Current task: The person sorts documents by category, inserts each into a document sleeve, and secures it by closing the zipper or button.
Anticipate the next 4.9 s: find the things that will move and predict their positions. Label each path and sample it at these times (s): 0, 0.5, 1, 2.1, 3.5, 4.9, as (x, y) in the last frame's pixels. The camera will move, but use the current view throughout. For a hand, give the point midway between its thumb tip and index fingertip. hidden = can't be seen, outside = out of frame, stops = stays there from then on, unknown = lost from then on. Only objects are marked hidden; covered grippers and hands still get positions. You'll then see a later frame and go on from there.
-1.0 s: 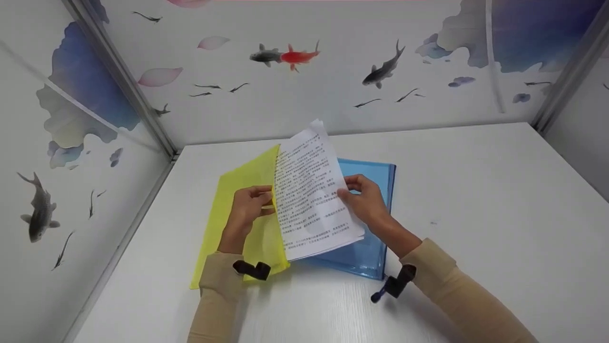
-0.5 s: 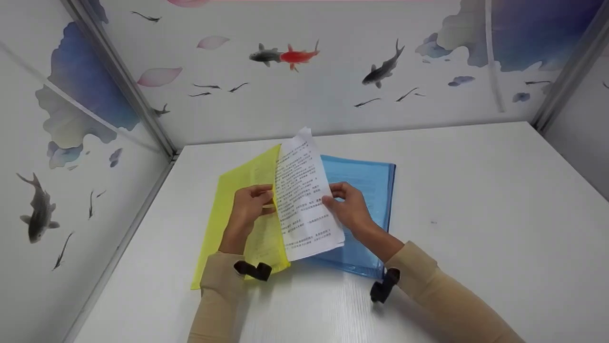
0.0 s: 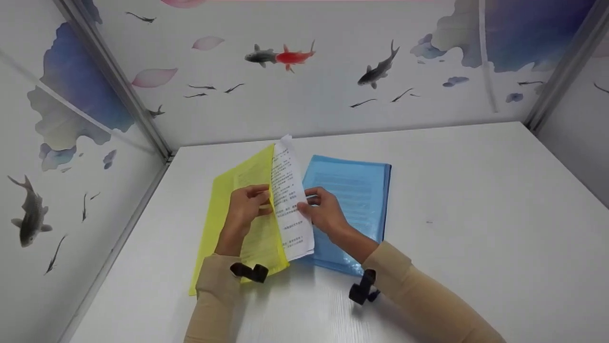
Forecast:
yellow zippered document sleeve: (240, 221) (240, 221) (244, 221) (247, 221) (254, 220) (248, 228)
printed white paper sheets: (277, 206) (267, 209) (261, 213) (250, 221) (255, 220) (249, 228)
left hand: (275, 191) (275, 190) (277, 190) (279, 192) (278, 190) (296, 205)
right hand: (303, 200) (295, 194) (292, 197) (283, 203) (282, 146) (288, 157)

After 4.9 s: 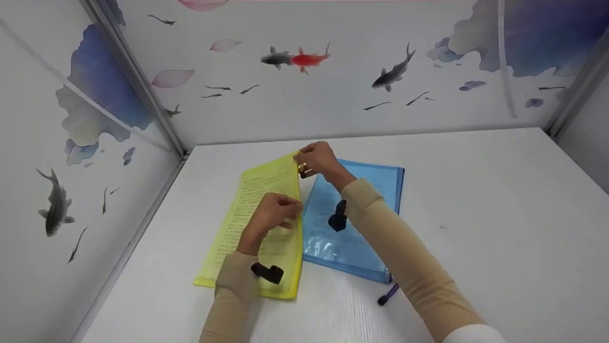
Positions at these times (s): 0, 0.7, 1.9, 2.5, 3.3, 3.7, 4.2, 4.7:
yellow zippered document sleeve: (260, 227) (261, 226) (264, 228) (255, 230) (269, 219) (272, 215) (275, 208) hidden
printed white paper sheets: (261, 227) (262, 226) (265, 228) (255, 230) (269, 219) (272, 215) (275, 208) hidden
left hand: (307, 206) (308, 179) (310, 192) (306, 199) (312, 230) (310, 253) (303, 268) unknown
right hand: (300, 158) (302, 158) (303, 158) (300, 160) (311, 152) (316, 146) (321, 141) unknown

